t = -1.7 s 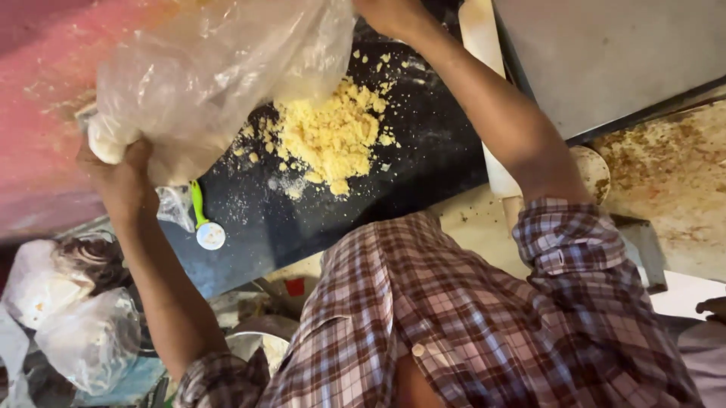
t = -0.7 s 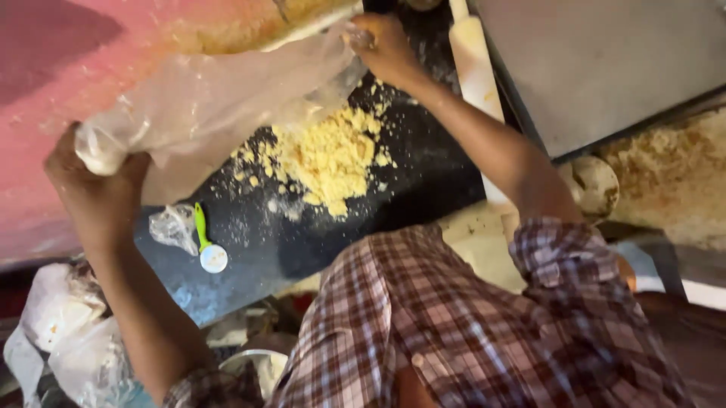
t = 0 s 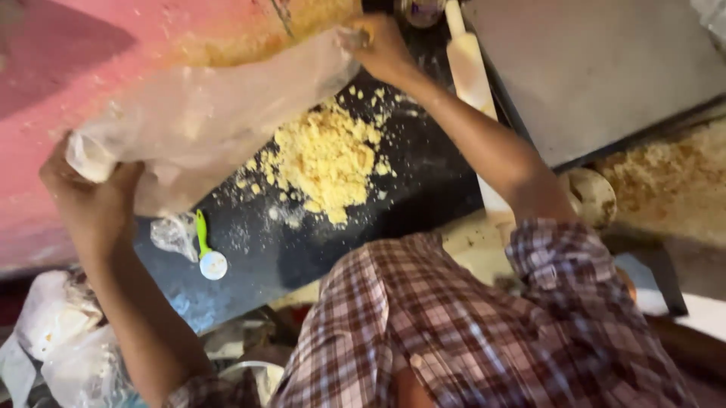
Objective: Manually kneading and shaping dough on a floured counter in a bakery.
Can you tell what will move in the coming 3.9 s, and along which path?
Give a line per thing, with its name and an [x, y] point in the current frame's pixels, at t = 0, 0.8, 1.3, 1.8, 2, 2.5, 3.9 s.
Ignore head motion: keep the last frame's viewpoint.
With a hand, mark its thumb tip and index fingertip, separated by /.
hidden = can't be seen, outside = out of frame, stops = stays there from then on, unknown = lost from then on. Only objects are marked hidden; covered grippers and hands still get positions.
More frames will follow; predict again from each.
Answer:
clear plastic bag of white powder: [210, 119] [263, 163] [275, 150] [259, 124] [259, 118] [259, 112] [77, 149]
left hand: [131, 163]/[66, 131] [232, 204]/[202, 199] [274, 202]/[252, 181] [233, 189]/[229, 160] [236, 166]/[225, 128] [208, 138]/[201, 119] [1, 154]/outside
right hand: [340, 36]/[342, 20] [300, 93]/[291, 79] [283, 99]/[275, 87] [303, 42]/[309, 36] [329, 33]/[328, 30] [351, 48]/[344, 41] [187, 102]/[165, 57]

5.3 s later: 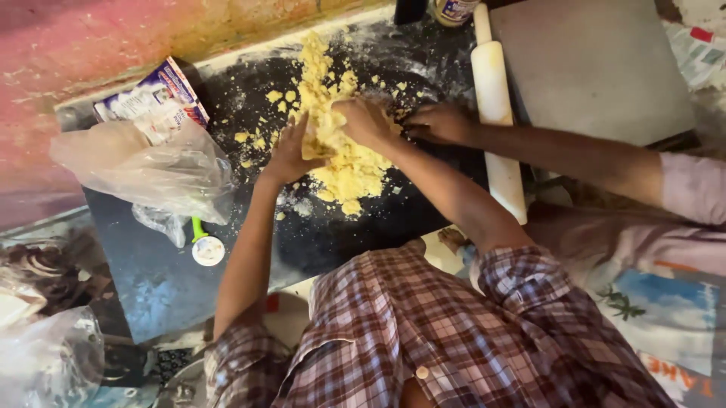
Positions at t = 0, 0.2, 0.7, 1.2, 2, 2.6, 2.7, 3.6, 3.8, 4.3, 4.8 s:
pile of crumbly yellow dough: [340, 142] [329, 139] [338, 144] [336, 127] [346, 141] [353, 133] [353, 133] [352, 120] [346, 117] [345, 138] [344, 142]
small lump of yellow dough: hidden hidden hidden hidden [411, 165] [446, 151] [454, 159] [468, 160] stops
left hand: [327, 167]/[308, 112] [331, 184]/[320, 113] [332, 144]/[319, 111] [332, 189]/[309, 157] [334, 187]/[337, 169] [334, 180]/[334, 166] [334, 181]/[334, 166] [344, 173]/[341, 141] [333, 145]/[331, 120] [340, 158]/[329, 107] [336, 158]/[320, 109]
right hand: [349, 121]/[333, 111] [346, 167]/[320, 142] [356, 122]/[324, 78] [349, 195]/[341, 164] [399, 167]/[397, 155] [450, 154]/[441, 140] [455, 158]/[450, 147] [367, 157]/[387, 124] [370, 130]/[374, 104] [348, 143]/[357, 96] [371, 142]/[362, 104]

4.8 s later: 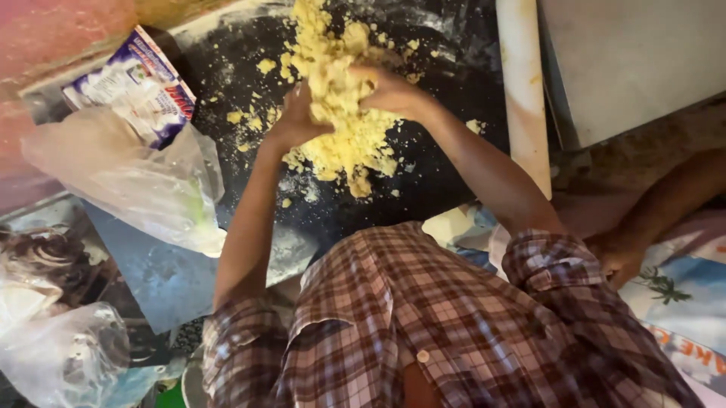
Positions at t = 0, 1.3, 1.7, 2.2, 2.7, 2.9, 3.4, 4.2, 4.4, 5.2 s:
pile of crumbly yellow dough: [338, 108] [322, 119] [310, 117] [313, 114] [313, 123] [312, 115] [314, 109] [308, 120] [310, 129] [300, 118]
left hand: [333, 127]/[313, 74] [308, 98]/[284, 65] [294, 74]/[277, 62] [306, 129]/[283, 101] [317, 119]/[297, 93] [303, 105]/[283, 79] [291, 135]/[264, 105] [282, 105]/[272, 94] [306, 144]/[281, 115] [281, 102]/[272, 94]
right hand: [370, 107]/[359, 66] [350, 63]/[341, 30] [302, 83]/[309, 53] [336, 112]/[334, 64] [316, 112]/[298, 82] [316, 82]/[303, 52] [370, 110]/[359, 71] [303, 97]/[312, 75] [340, 146]/[319, 100] [313, 105]/[303, 76]

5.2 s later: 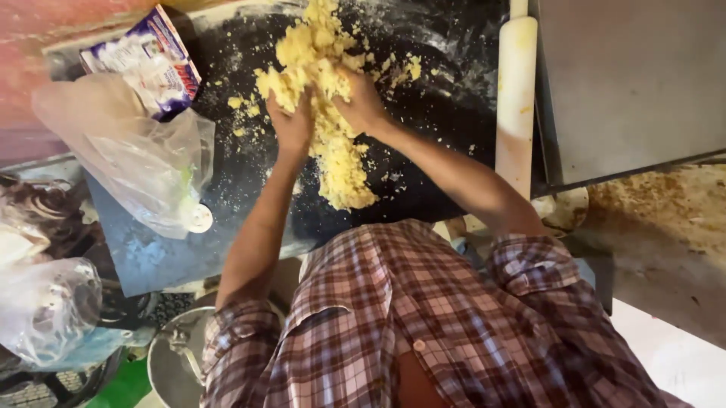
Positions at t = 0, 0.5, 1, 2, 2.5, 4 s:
pile of crumbly yellow dough: [323, 102] [329, 103] [327, 85] [336, 106] [339, 101] [352, 130]
left hand: [306, 84]/[298, 75] [342, 173]/[318, 125] [318, 112]/[315, 79] [322, 104]/[318, 75] [323, 103]/[321, 72] [359, 139]/[334, 71]
right hand: [335, 94]/[331, 63] [347, 185]/[347, 132] [359, 92]/[333, 78] [355, 90]/[347, 60] [369, 75]/[353, 65] [358, 153]/[340, 83]

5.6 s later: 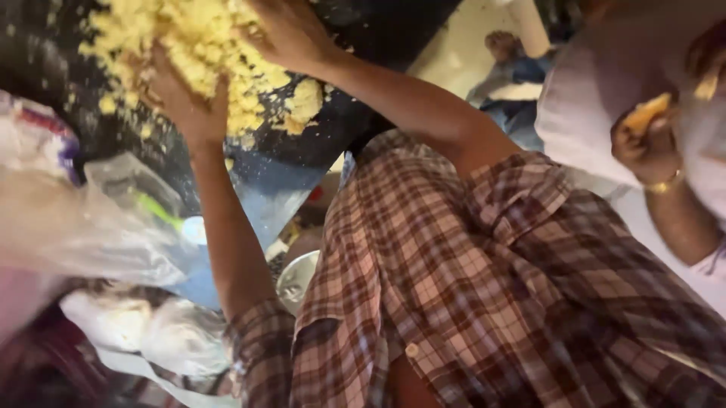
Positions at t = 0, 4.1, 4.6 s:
pile of crumbly yellow dough: [198, 45] [234, 82] [218, 92]

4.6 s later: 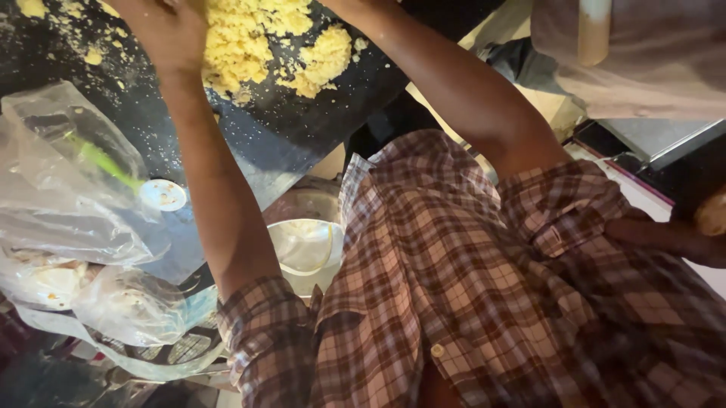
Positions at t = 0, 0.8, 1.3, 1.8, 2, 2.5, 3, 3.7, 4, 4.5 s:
pile of crumbly yellow dough: [226, 45] [199, 56] [195, 72] [206, 75] [208, 69] [182, 58] [215, 82] [228, 84] [234, 92] [211, 102]

